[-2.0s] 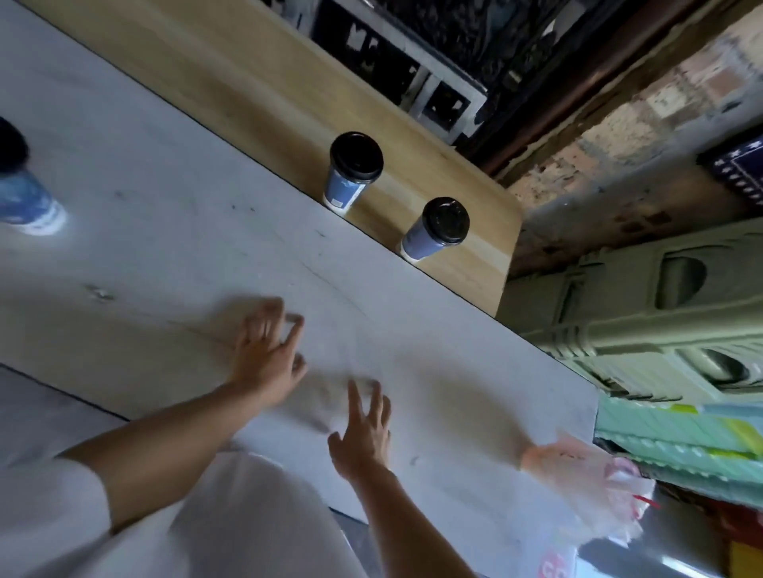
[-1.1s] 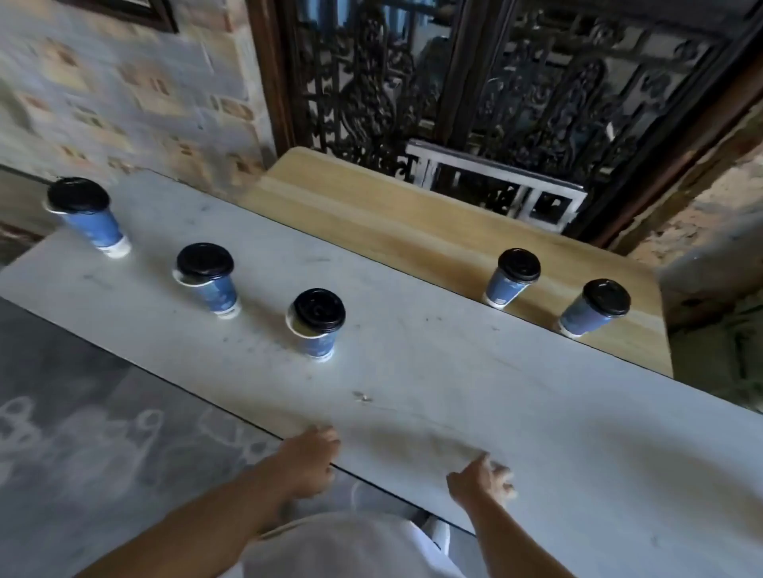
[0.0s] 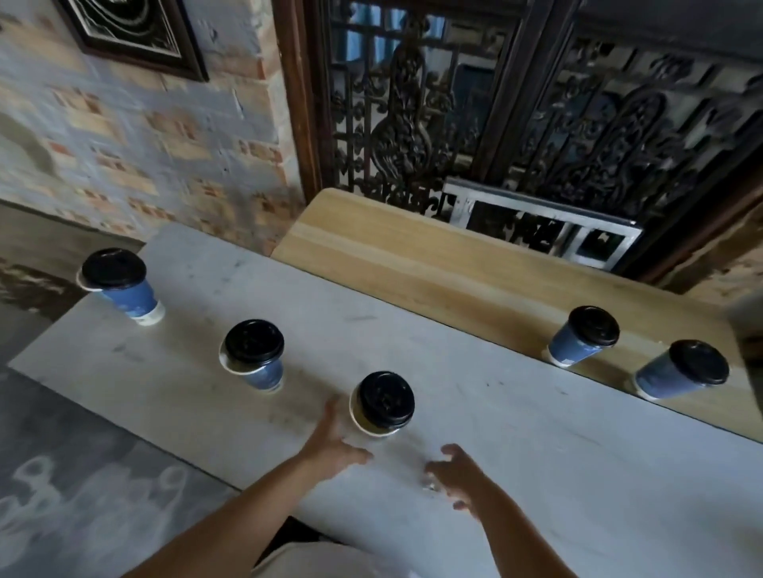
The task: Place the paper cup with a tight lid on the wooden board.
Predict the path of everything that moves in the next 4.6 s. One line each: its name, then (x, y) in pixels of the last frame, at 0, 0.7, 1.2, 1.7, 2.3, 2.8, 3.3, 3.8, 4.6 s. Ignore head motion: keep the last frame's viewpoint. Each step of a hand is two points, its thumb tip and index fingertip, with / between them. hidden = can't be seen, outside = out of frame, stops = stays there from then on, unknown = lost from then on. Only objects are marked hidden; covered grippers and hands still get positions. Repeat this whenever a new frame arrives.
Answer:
blue paper cup with black lid: (381, 404) (375, 411) (379, 405) (381, 415) (391, 424) (392, 420) (396, 419) (398, 410) (390, 418)
left hand: (374, 463)/(344, 399) (393, 438)/(385, 404) (375, 398)/(401, 405) (389, 428)/(374, 392) (372, 388)/(385, 397) (376, 385)/(389, 400) (371, 390)/(374, 407) (375, 382)/(394, 387) (371, 390)/(374, 411)
right hand: (429, 468)/(434, 449) (358, 428)/(370, 380) (358, 421)/(359, 373) (361, 428)/(362, 393) (418, 396)/(400, 408) (421, 397)/(403, 404) (431, 408)/(407, 404) (430, 395)/(409, 393) (425, 403)/(405, 406)

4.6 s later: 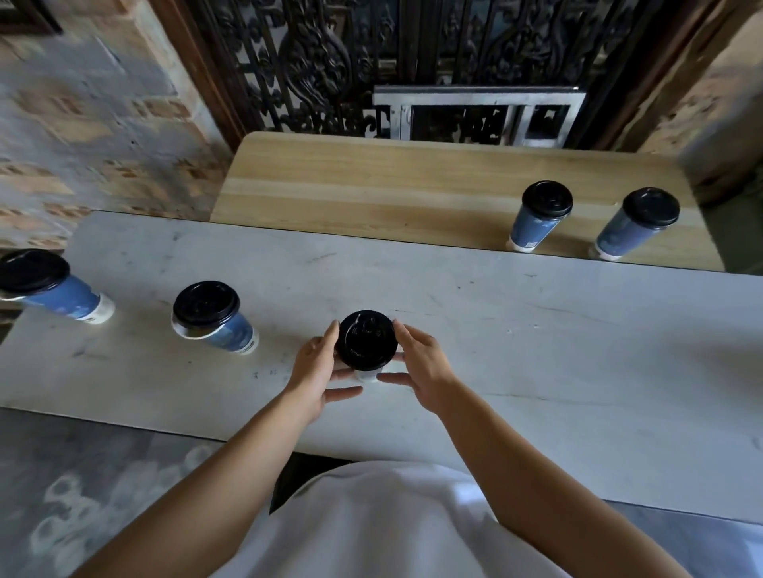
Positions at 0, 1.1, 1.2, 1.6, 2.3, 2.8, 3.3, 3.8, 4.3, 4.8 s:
blue paper cup with black lid: (366, 343) (369, 344) (366, 345) (361, 345) (355, 351) (387, 350) (433, 299) (445, 197) (415, 165) (421, 182)
left hand: (338, 321)/(349, 341) (337, 328)/(342, 341) (333, 334)/(340, 337) (338, 316)/(346, 328) (314, 316)/(343, 337) (341, 304)/(383, 338) (380, 332)/(347, 308) (390, 340)/(353, 323) stops
right hand: (393, 318)/(375, 327) (396, 323)/(378, 326) (391, 322)/(374, 325) (387, 319)/(368, 324) (381, 332)/(361, 341) (396, 366)/(386, 327) (426, 320)/(430, 280) (447, 223)/(410, 197) (421, 193)/(384, 179) (426, 202)/(388, 193)

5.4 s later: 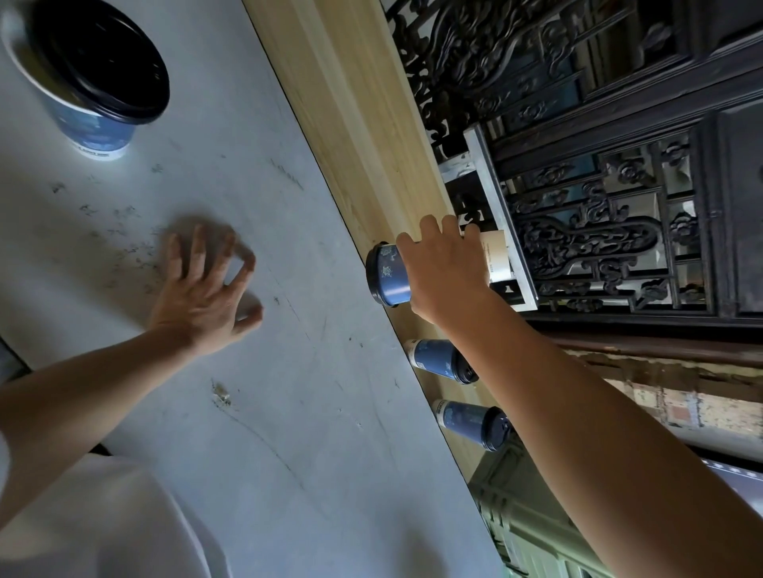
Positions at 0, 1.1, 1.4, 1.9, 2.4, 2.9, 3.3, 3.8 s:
blue paper cup with black lid: (436, 266) (439, 269) (437, 261) (420, 260) (420, 241) (412, 246) stops
left hand: (256, 316)/(241, 260) (259, 311)/(242, 256) (255, 303)/(241, 258) (254, 293)/(241, 256) (246, 295)/(238, 256) (245, 295)/(240, 255) (247, 297)/(243, 256) (244, 311)/(251, 262)
right hand: (421, 286)/(411, 243) (425, 288)/(416, 249) (424, 277)/(414, 241) (398, 268)/(431, 249) (395, 241)/(424, 248) (381, 249)/(416, 255) (345, 303)/(370, 297) (267, 349)/(291, 331)

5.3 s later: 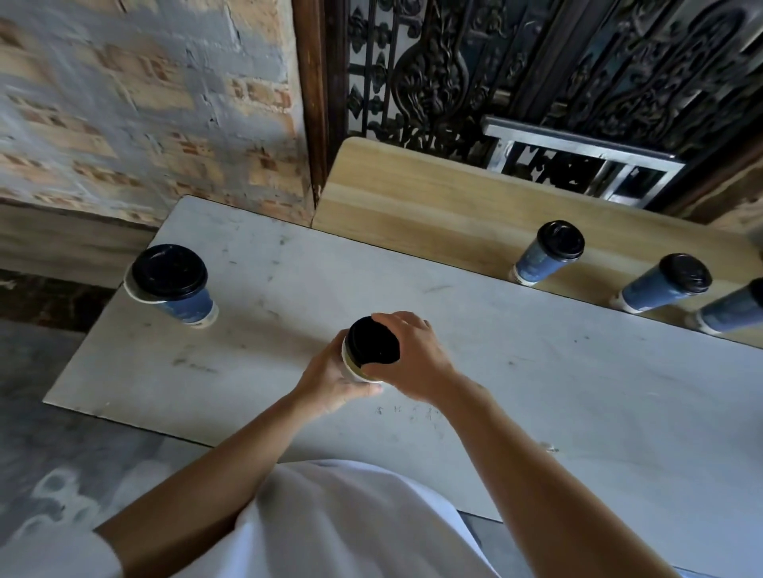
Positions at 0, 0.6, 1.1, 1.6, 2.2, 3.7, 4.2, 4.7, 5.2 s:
blue paper cup with black lid: (370, 348) (370, 355) (371, 355) (373, 359) (373, 359) (382, 362) stops
left hand: (380, 389)/(368, 339) (377, 390)/(368, 340) (345, 337)/(361, 341) (343, 329)/(362, 334) (344, 331)/(368, 342) (361, 332)/(362, 353) (357, 344)/(372, 346) (366, 331)/(370, 349) (358, 341)/(374, 349)
right hand: (367, 363)/(372, 312) (366, 372)/(372, 315) (366, 380)/(378, 315) (399, 348)/(383, 339) (406, 346)/(384, 343) (417, 345)/(397, 345) (420, 358)/(403, 354) (424, 347)/(401, 349) (425, 356)/(405, 353)

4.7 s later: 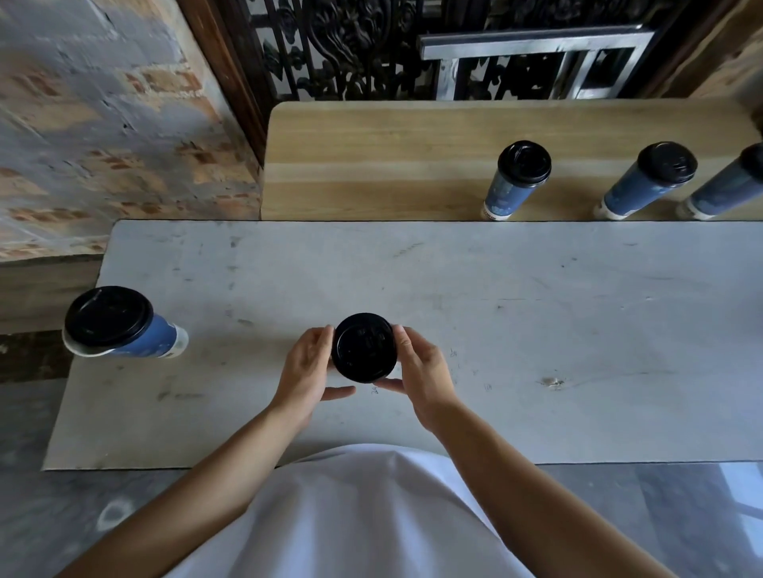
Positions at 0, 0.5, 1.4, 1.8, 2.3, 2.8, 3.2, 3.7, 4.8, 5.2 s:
blue paper cup with black lid: (364, 348) (362, 343) (363, 348) (378, 357) (366, 340) (385, 361) (383, 380) (388, 379) (432, 288) (499, 197)
left hand: (332, 323)/(342, 340) (326, 335)/(347, 338) (326, 344)/(346, 341) (347, 330)/(351, 349) (332, 315)/(356, 309) (355, 325)/(363, 343) (354, 347)/(360, 363) (359, 344)/(379, 349) (375, 367)/(329, 354) (377, 365)/(331, 355)
right hand: (396, 324)/(375, 332) (399, 334)/(379, 335) (401, 340)/(385, 339) (408, 332)/(385, 340) (391, 312)/(379, 320) (412, 330)/(387, 343) (406, 333)/(384, 357) (403, 410)/(398, 401) (446, 310)/(426, 270) (508, 204)/(474, 189)

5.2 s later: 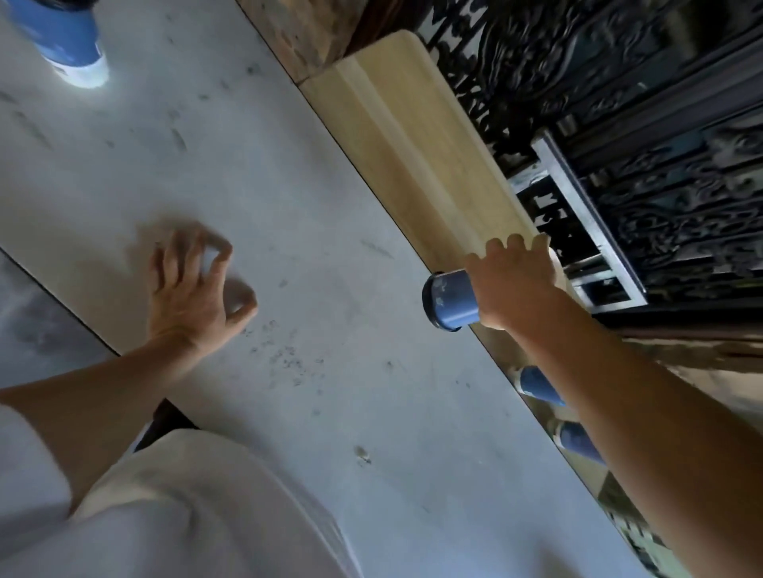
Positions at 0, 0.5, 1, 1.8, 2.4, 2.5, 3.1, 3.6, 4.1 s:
blue paper cup with black lid: (486, 290) (441, 239) (436, 248) (426, 262) (426, 255) (425, 254) (434, 254) (446, 246) (408, 223)
left hand: (254, 305)/(225, 254) (252, 298)/(224, 254) (249, 293)/(225, 254) stops
right hand: (487, 302)/(477, 264) (451, 258)/(437, 218) (445, 266)/(434, 227) (430, 277)/(421, 240) (432, 269)/(421, 232) (431, 270)/(421, 232) (440, 272)/(430, 232) (453, 259)/(441, 225) (402, 251)/(417, 222)

